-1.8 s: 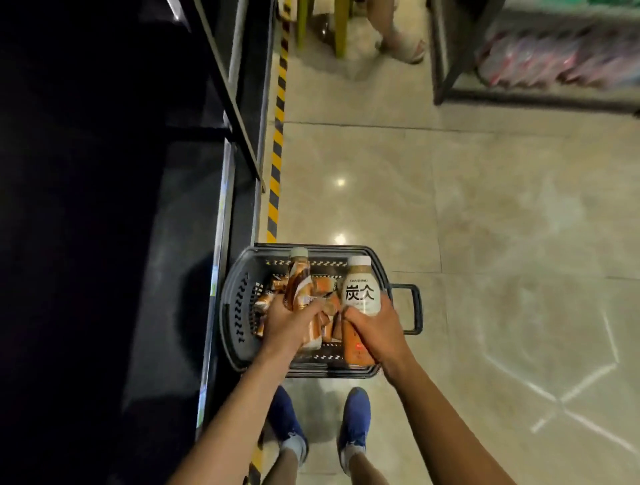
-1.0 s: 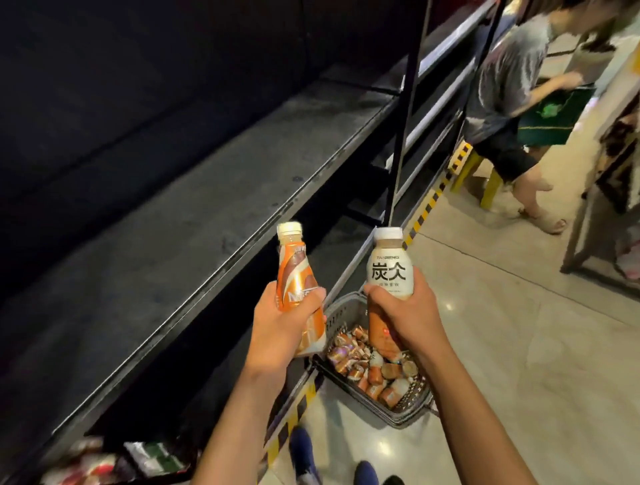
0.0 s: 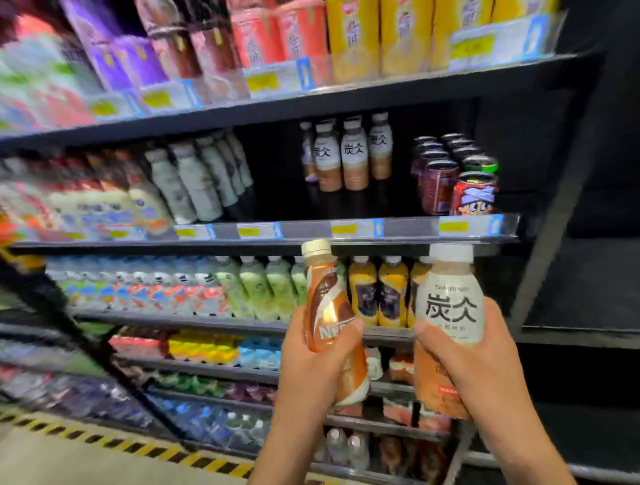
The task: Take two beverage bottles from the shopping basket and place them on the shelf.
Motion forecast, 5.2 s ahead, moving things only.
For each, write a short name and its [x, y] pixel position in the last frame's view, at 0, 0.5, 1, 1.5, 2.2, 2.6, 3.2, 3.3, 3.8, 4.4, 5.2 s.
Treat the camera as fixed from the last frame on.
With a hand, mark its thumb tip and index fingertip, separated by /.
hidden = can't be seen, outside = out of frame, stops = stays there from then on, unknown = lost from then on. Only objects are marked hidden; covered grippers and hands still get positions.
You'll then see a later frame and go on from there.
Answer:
brown Nescafe coffee bottle: [333, 322] [252, 233] [266, 173] [286, 164] [293, 156] stops
white and orange Tanbing coffee bottle: [449, 328] [349, 237] [344, 168] [361, 158] [378, 156] stops
left hand: [371, 318]/[345, 304] [278, 232]/[271, 236] [283, 169]/[273, 177] [301, 165]/[286, 163] [303, 166]/[289, 157] [302, 164]/[279, 157] [301, 160]/[284, 159] [299, 163]/[289, 166] [350, 173]/[344, 185] [551, 381]/[576, 381] outside
right hand: [415, 322]/[445, 298] [322, 232]/[341, 227] [322, 167]/[336, 173] [346, 162]/[356, 155] [365, 164]/[385, 151] [367, 161]/[385, 152] [366, 160]/[391, 144] [361, 161]/[390, 145] [387, 175]/[399, 192] [602, 457]/[625, 483] outside

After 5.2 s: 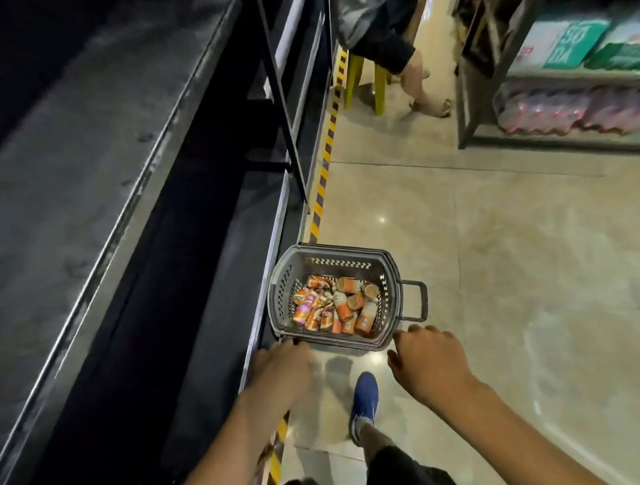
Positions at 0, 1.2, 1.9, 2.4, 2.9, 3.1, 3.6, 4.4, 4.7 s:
purple Nescafe coffee bottle: [304, 309] [308, 299] [323, 289] [336, 253] [299, 252] [228, 286] hidden hidden hidden
white and orange Tanbing coffee bottle: [371, 292] [364, 282] [367, 295] [396, 266] [365, 245] [310, 246] outside hidden hidden
left hand: [311, 358]/[308, 354] [313, 314]/[301, 303] [335, 294]/[319, 295] [350, 259]/[340, 257] [315, 250]/[304, 249] [247, 271]/[240, 284] unknown
right hand: [390, 351]/[395, 343] [359, 288]/[365, 288] [355, 294]/[372, 289] [378, 261]/[394, 264] [342, 242]/[359, 233] [282, 250]/[299, 232] unknown

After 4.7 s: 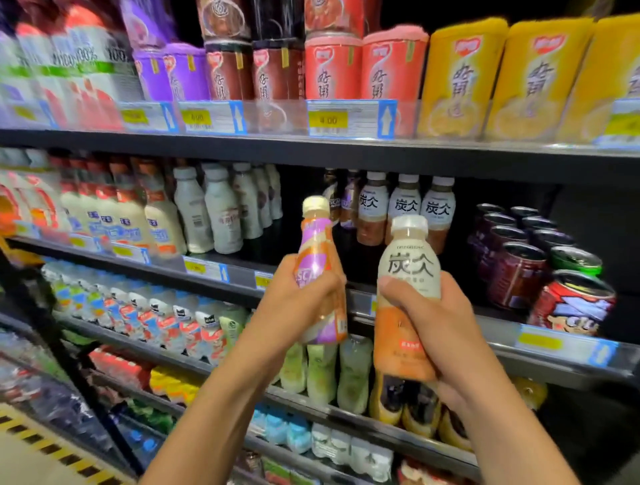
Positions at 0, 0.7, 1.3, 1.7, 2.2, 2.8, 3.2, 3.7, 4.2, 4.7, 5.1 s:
purple Nescafe coffee bottle: [319, 270] [332, 213] [346, 204] [347, 202] [349, 201] [349, 205] [349, 205] hidden hidden hidden hidden
white and orange Tanbing coffee bottle: [407, 298] [372, 222] [369, 217] stops
left hand: [342, 282]/[329, 269] [340, 229]/[335, 210] [350, 221]/[347, 202] [351, 219]/[343, 203] [353, 218]/[344, 202] [354, 235]/[357, 243] [522, 357]/[517, 364] outside outside outside outside
right hand: [382, 279]/[398, 273] [348, 224]/[371, 213] [352, 223]/[378, 207] [351, 222]/[377, 206] [348, 221]/[378, 206] [386, 244]/[395, 245] [564, 387]/[575, 419] unknown

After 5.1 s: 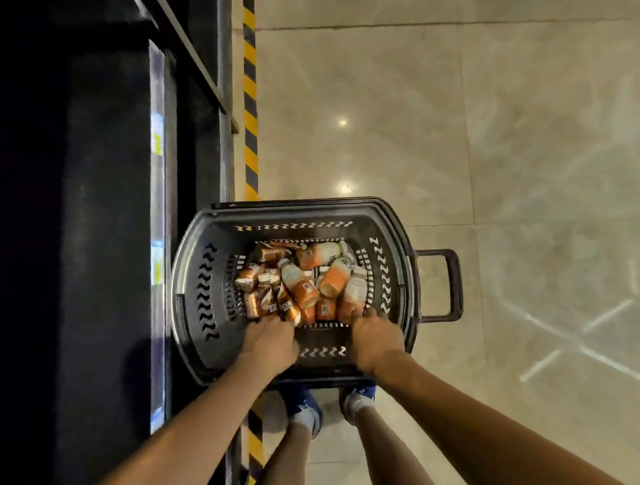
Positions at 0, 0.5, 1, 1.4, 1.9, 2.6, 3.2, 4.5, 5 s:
white and orange Tanbing latte bottle: [298, 284] [297, 282] [299, 280] [296, 302] hidden hidden hidden hidden hidden
white and orange Tanbing coffee bottle: [353, 296] [354, 286] [348, 290] [371, 285] hidden hidden hidden hidden hidden
left hand: [297, 337]/[290, 332] [310, 272]/[282, 275] [314, 275]/[282, 272] [320, 304]/[286, 282] unknown
right hand: [357, 339]/[359, 309] [324, 289]/[363, 285] [330, 291]/[354, 288] [347, 293]/[378, 271] unknown

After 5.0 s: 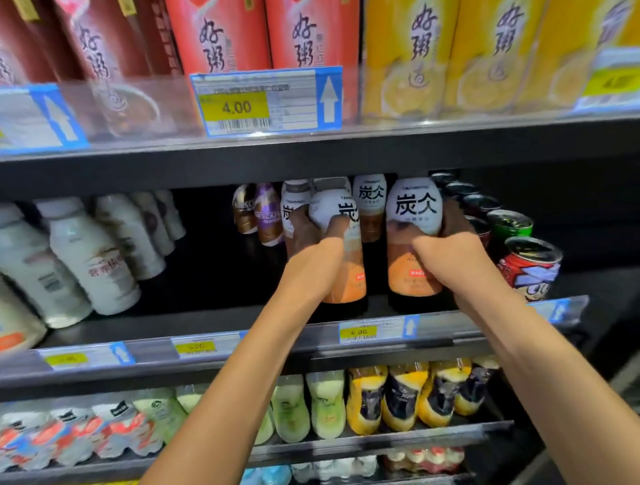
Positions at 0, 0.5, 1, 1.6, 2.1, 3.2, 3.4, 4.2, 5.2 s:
white and orange Tanbing latte bottle: [337, 241] [343, 235] [344, 225] [342, 216] [342, 216] hidden hidden hidden hidden
white and orange Tanbing coffee bottle: [414, 236] [395, 232] [384, 221] [377, 213] [378, 212] hidden hidden hidden hidden
left hand: [343, 211]/[316, 203] [369, 232]/[327, 218] [355, 226]/[322, 206] [351, 215]/[323, 210] [349, 213]/[326, 208] outside outside outside outside
right hand: [396, 230]/[411, 205] [371, 244]/[392, 211] [367, 239]/[394, 205] [366, 227]/[389, 199] [366, 226]/[387, 204] outside outside outside outside

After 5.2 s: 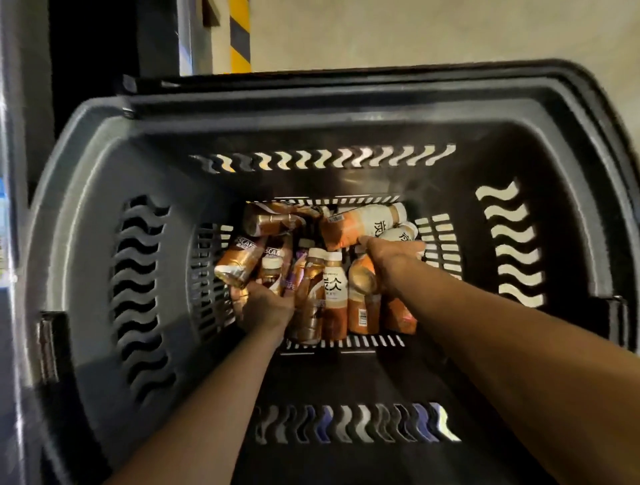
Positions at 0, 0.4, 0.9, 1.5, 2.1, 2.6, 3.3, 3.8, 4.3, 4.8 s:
brown Nescafe coffee bottle: [268, 290] [299, 321] hidden hidden hidden hidden hidden hidden hidden hidden
white and orange Tanbing coffee bottle: [380, 258] [437, 293] hidden hidden hidden hidden hidden hidden hidden hidden
left hand: [295, 288]/[264, 289] [335, 311]/[294, 291] unknown
right hand: [345, 236]/[395, 247] [411, 284]/[462, 268] unknown

